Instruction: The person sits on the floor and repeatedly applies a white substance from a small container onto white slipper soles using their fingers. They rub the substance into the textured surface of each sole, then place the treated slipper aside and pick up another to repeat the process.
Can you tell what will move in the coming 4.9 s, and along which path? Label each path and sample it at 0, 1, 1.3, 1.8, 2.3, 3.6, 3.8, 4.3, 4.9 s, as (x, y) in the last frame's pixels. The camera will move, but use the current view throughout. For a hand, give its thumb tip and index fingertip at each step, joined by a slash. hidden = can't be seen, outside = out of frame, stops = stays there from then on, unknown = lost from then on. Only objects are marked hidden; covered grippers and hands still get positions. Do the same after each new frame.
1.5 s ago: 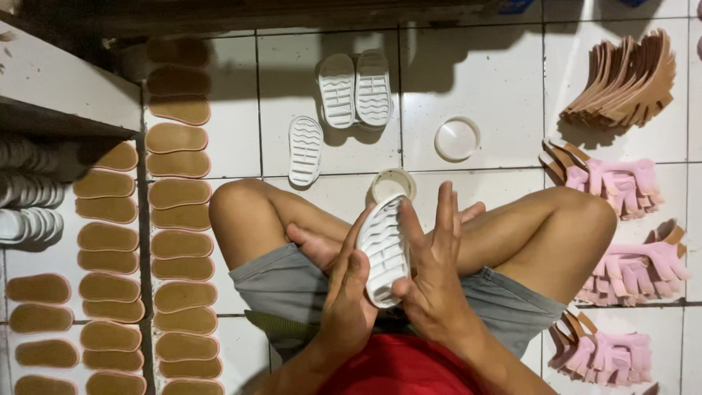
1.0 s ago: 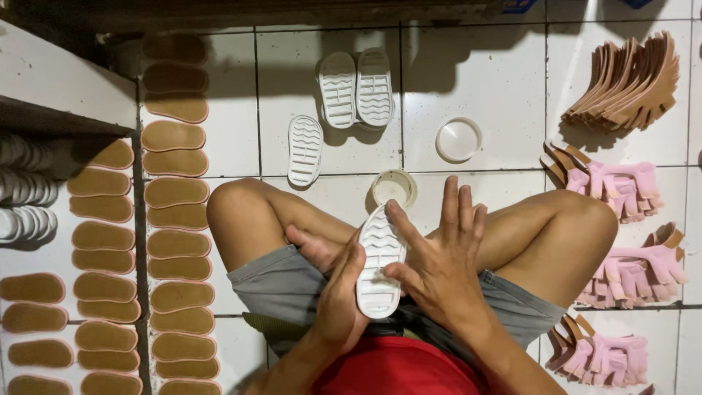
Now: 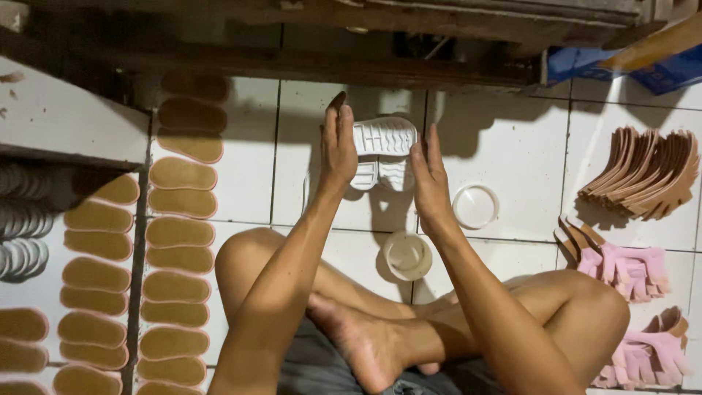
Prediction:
white ribbed slipper sole: (384, 137) (305, 8) stops
white ribbed slipper sole: (311, 187) (230, 74) (165, 61) outside outside outside outside outside (239, 17)
left hand: (341, 105)/(340, 88) (234, 86)/(246, 75) (167, 76)/(189, 53) outside outside outside outside outside outside/(255, 8)
right hand: (412, 147)/(428, 127) (305, 144)/(317, 132) (180, 83)/(200, 48) (126, 38)/outside (220, 42)/(232, 11) outside outside (172, 1)/outside (220, 79)/(236, 6)

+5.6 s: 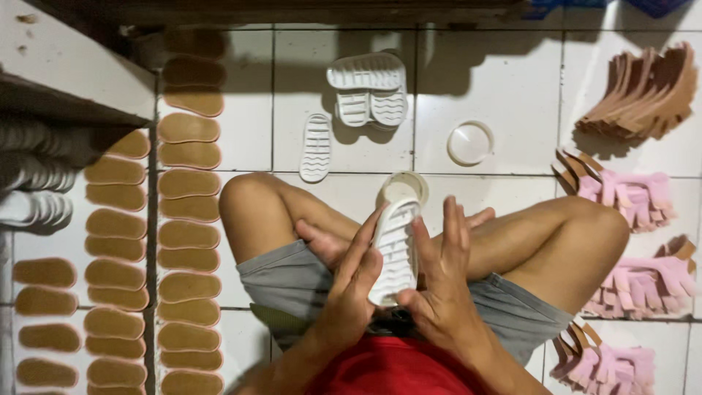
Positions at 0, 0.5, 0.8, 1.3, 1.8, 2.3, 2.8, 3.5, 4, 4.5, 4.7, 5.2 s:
white ribbed slipper sole: (365, 72) (365, 72) (365, 72) (365, 72) (378, 131) (362, 202) stops
white ribbed slipper sole: (394, 251) (391, 283) (386, 209) (379, 154) (382, 173) (377, 194) (359, 254) stops
white ribbed slipper sole: (315, 148) (315, 148) (315, 148) (315, 148) (315, 148) (315, 148) (326, 191) (386, 320) (391, 280) (393, 256) (296, 243) (361, 286)
left hand: (373, 248)/(389, 210) (366, 262)/(404, 246) (341, 200)/(348, 181) (345, 151)/(328, 134) (345, 135)/(333, 122) (352, 184)/(336, 163) (329, 222)/(313, 194) (386, 382)/(399, 334) (389, 349)/(386, 299) (361, 307)/(355, 266) (282, 262)/(282, 239) (353, 331)/(354, 268)
right hand: (408, 292)/(418, 224) (424, 294)/(433, 236) (452, 211)/(451, 185) (421, 162)/(437, 137) (409, 150)/(434, 117) (411, 194)/(434, 162) (396, 288)/(402, 250) outside/(422, 345) outside/(417, 369) (400, 346)/(386, 300) (389, 262)/(399, 226) (413, 323)/(415, 288)

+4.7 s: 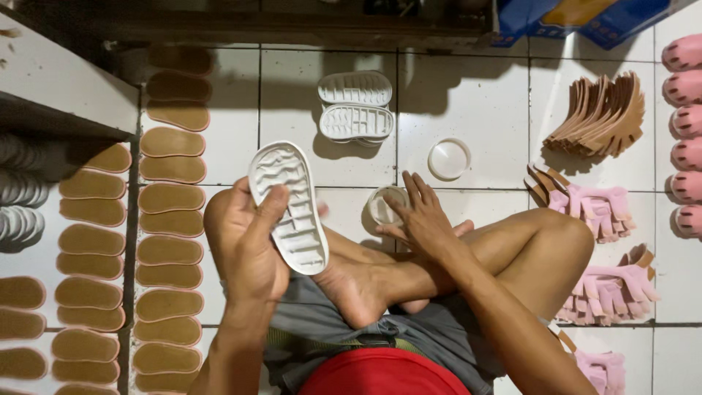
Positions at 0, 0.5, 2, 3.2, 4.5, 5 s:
white ribbed slipper sole: (288, 207) (344, 228) (384, 172) (397, 216) (359, 188) (353, 91)
left hand: (285, 192)/(284, 173) (354, 262)/(353, 208) (382, 215)/(361, 169) (357, 202)/(386, 190) (326, 186)/(360, 167) (316, 166)/(324, 149)
right hand: (380, 230)/(388, 196) (410, 260)/(410, 232) (387, 298)/(392, 245) (366, 297)/(379, 222) (373, 277)/(388, 217) (350, 121)/(410, 74)

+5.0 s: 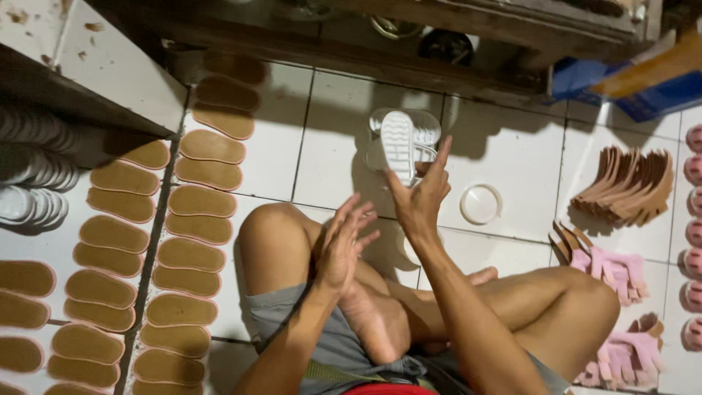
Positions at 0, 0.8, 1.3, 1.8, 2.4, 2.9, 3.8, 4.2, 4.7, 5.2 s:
white ribbed slipper sole: (398, 149) (399, 131) stops
white ribbed slipper sole: hidden hidden outside outside outside outside (339, 173) (367, 186) (370, 217) (464, 347)
left hand: (349, 214)/(356, 194) (313, 215)/(325, 202) (183, 217)/(202, 204) outside outside/(2, 174) (7, 178)/(3, 198) (336, 180)/(323, 151) (373, 194)/(353, 168) (368, 210)/(371, 194) (457, 363)/(459, 304)
right hand: (386, 172)/(453, 139) (424, 226)/(471, 195) (418, 230)/(447, 198) (461, 216)/(497, 196) (461, 220)/(495, 207) (458, 223)/(491, 206) (459, 241)/(480, 218) (414, 270)/(421, 237) (414, 271)/(423, 247) outside/(485, 321)

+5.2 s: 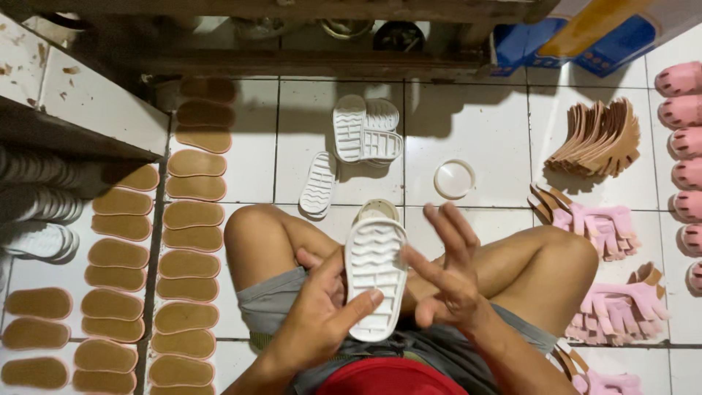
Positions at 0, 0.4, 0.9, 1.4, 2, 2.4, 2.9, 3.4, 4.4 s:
white ribbed slipper sole: (374, 278) (372, 236) (268, 235) (347, 268) (378, 262) (361, 222) (350, 231) (366, 267) (374, 284)
left hand: (376, 296)/(381, 250) (384, 255)/(380, 224) (271, 223)/(260, 201) (353, 276)/(345, 230) (382, 275)/(371, 227) (372, 242)/(353, 202) (360, 248)/(344, 209) (345, 248)/(382, 245) (348, 285)/(364, 247)
right hand: (415, 336)/(401, 259) (393, 309)/(400, 256) (367, 242)/(374, 212) (407, 270)/(405, 244) (418, 328)/(406, 265) (390, 341)/(391, 274) (402, 318)/(389, 272) (368, 329)/(371, 261) (384, 313)/(389, 247)

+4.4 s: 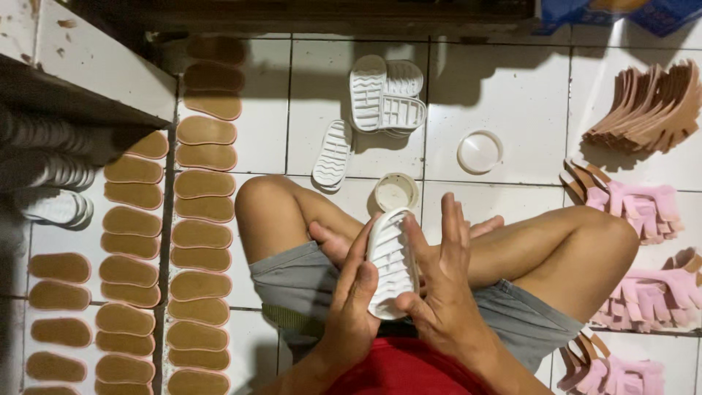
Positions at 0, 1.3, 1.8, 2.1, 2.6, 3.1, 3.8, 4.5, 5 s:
white ribbed slipper sole: (392, 263) (411, 91) (403, 95) stops
white ribbed slipper sole: (332, 153) (331, 145) (336, 150) (333, 190) (399, 274) (402, 239) (277, 217) (387, 270) (401, 252)
left hand: (363, 263)/(381, 223) (341, 165)/(325, 141) (337, 165)/(327, 138) (333, 202)/(329, 177) (395, 285)/(404, 243) (401, 256)/(396, 213) (271, 194)/(278, 181) (388, 285)/(392, 225) (407, 267)/(403, 209)
right hand: (401, 294)/(409, 224) (400, 125)/(451, 89) (388, 216)/(394, 184) (393, 220)/(399, 191) (442, 323)/(428, 244) (440, 344)/(430, 271) (390, 225)/(396, 191) (434, 308)/(427, 235) (432, 331)/(418, 263)

